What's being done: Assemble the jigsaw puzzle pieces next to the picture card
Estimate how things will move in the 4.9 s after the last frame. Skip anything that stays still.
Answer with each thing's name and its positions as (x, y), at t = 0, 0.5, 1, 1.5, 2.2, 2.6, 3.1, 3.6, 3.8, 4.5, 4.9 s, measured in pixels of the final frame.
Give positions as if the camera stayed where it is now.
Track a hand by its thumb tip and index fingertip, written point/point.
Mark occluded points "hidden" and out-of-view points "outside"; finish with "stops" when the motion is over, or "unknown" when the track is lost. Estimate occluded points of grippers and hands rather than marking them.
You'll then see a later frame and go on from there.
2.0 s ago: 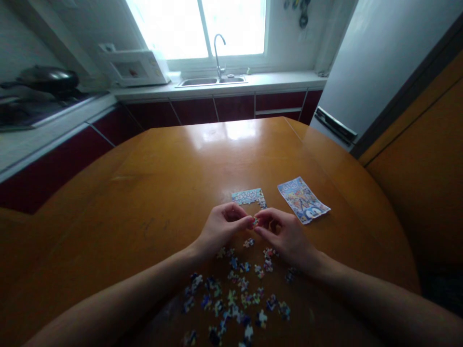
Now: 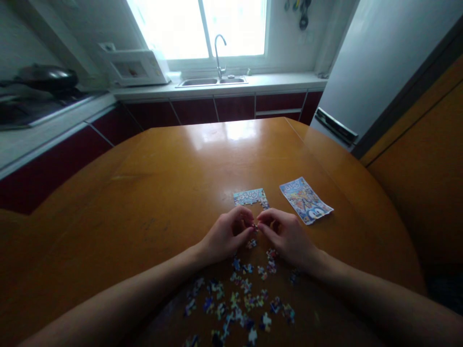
small pinkish multicolored puzzle piece: (255, 225) (258, 225) (257, 221) (257, 220) (253, 220) (253, 208) stops
left hand: (255, 230)/(252, 225) (257, 237)/(252, 224) (254, 229)/(257, 220) (252, 225)/(253, 219) (251, 226)/(253, 218) (241, 208)/(247, 207) (242, 213)/(251, 207) stops
right hand: (259, 226)/(257, 227) (262, 223)/(262, 221) (260, 224)/(258, 219) (262, 219)/(258, 219) (260, 227)/(256, 225) (259, 210)/(255, 214) (255, 205)/(252, 211) stops

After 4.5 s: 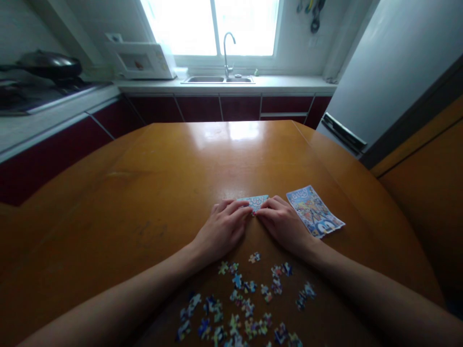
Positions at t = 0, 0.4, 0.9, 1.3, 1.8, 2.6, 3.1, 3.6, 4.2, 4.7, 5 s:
right hand: (259, 215)/(256, 221) (262, 214)/(258, 220) (265, 213)/(259, 219) (266, 213)/(260, 217) (261, 213)/(261, 217) (262, 212)/(260, 216) (279, 202)/(267, 203) (266, 212)/(257, 218) (275, 207)/(261, 211) (279, 202)/(267, 204) (278, 203)/(265, 206)

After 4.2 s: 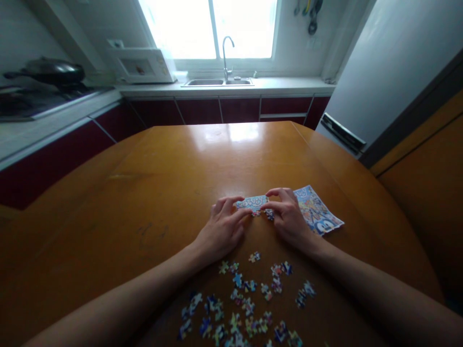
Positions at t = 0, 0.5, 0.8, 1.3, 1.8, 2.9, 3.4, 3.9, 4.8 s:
right hand: (275, 207)/(260, 211) (278, 202)/(266, 204) (277, 203)/(265, 206) (264, 211)/(256, 216) (267, 210)/(256, 215) (273, 202)/(263, 204) (272, 204)/(264, 207) (268, 208)/(260, 211) (269, 210)/(261, 212)

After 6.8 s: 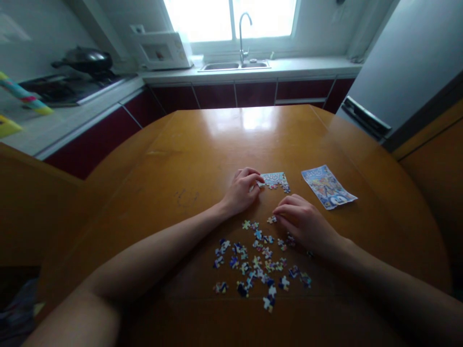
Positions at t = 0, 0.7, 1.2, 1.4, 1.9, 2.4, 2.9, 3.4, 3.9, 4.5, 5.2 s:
left hand: (258, 185)/(264, 185) (258, 185)/(264, 184) (257, 184)/(264, 184) (257, 184)/(263, 184) (256, 184)/(263, 184) (256, 183)/(263, 184) (256, 183)/(262, 184) (256, 183)/(263, 184) (256, 184)/(263, 185) (260, 188)/(270, 186) (265, 189)/(273, 178)
right hand: (278, 216)/(274, 220) (290, 199)/(284, 199) (290, 200)/(284, 201) (290, 200)/(284, 201) (295, 199)/(290, 201) (300, 205)/(296, 207) (310, 218)/(304, 223) (313, 225)/(310, 230) (314, 222)/(310, 228) (315, 223)/(310, 229) (326, 243)/(321, 245)

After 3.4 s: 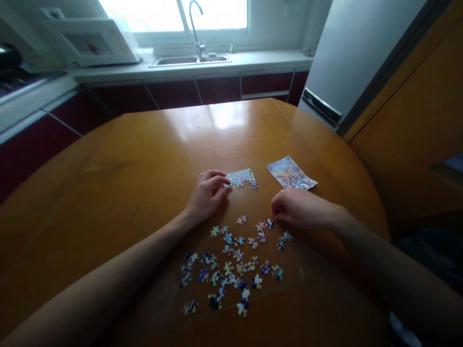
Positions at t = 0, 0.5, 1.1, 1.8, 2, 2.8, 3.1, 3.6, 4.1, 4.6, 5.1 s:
small blue puzzle piece: (287, 236) (287, 236) (287, 236) (287, 236) (285, 235) (268, 207) (265, 202) (262, 206) (264, 205) hidden hidden
left hand: (222, 186)/(230, 186) (223, 187)/(230, 187) (228, 190)/(237, 186) (233, 190)/(239, 178) (232, 190)/(237, 176) (232, 188)/(234, 178) (232, 189)/(234, 179) (231, 189)/(234, 179) (230, 190)/(235, 182) (226, 191)/(235, 183) (227, 191)/(235, 184)
right hand: (281, 218)/(279, 224) (282, 215)/(279, 221) (282, 216)/(279, 222) (293, 233)/(289, 236) (289, 232)/(286, 237) (271, 206)/(264, 210) (270, 201)/(264, 204) (269, 203)/(262, 206) (266, 205)/(262, 207) (248, 216)/(246, 222) (249, 212)/(245, 220)

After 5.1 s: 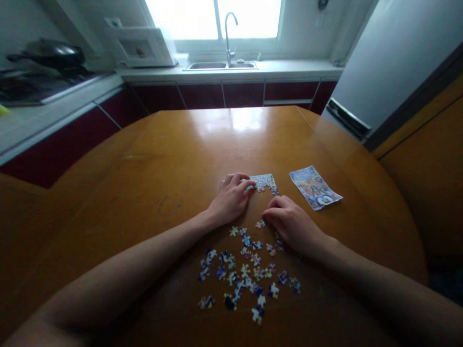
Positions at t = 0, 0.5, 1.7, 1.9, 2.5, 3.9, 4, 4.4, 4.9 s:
right hand: (269, 216)/(264, 224) (263, 221)/(261, 226) (266, 221)/(262, 226) (264, 223)/(264, 229) (272, 214)/(268, 221) (276, 207)/(272, 211) stops

